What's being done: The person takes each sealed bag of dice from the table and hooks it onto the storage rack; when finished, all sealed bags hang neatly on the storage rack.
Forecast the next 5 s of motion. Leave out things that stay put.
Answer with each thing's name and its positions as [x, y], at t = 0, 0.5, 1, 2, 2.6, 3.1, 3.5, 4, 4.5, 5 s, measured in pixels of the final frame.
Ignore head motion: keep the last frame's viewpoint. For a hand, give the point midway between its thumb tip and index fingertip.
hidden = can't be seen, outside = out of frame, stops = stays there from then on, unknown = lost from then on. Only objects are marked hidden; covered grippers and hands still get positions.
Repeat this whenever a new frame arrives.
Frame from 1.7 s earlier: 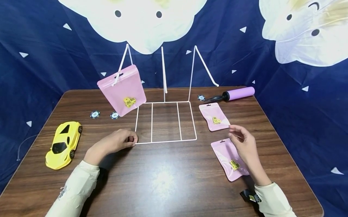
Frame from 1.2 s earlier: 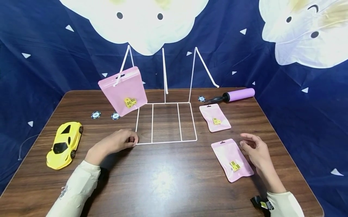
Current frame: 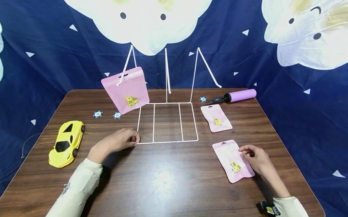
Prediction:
pink sealed bag of yellow dice: [233, 161] [235, 161] [237, 157] [231, 132] [236, 125] [236, 119] [237, 116] [232, 115] [223, 115] [207, 113]
right hand: [238, 154] [239, 154] [242, 149] [241, 127] [248, 120] [248, 114] [249, 112] [245, 111] [235, 108] [220, 107]

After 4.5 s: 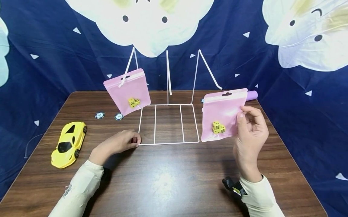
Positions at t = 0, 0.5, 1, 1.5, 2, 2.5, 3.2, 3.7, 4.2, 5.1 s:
pink sealed bag of yellow dice: [223, 116] [208, 114] [194, 114] [183, 116] [173, 115] [172, 113] [169, 101] stops
right hand: [235, 109] [221, 108] [208, 108] [197, 111] [187, 109] [186, 108] [194, 106] [195, 108] [197, 113] [210, 115]

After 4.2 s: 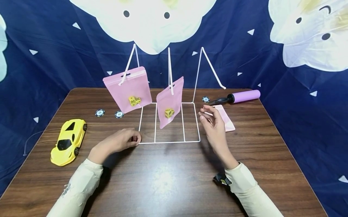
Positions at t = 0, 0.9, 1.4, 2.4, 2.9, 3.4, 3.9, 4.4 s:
right hand: [199, 112] [212, 114] [221, 112] [231, 120] [229, 122] [227, 124] [230, 121] [240, 118]

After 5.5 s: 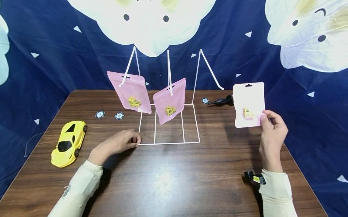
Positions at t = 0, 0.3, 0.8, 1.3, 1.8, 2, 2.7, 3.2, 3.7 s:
pink sealed bag of yellow dice: [249, 105] [247, 105] [247, 105] [249, 105] [239, 106] [235, 107] [222, 110] [222, 111] [217, 102]
right hand: [259, 114] [258, 113] [258, 114] [258, 115] [249, 116] [245, 117] [235, 119] [234, 119] [230, 115]

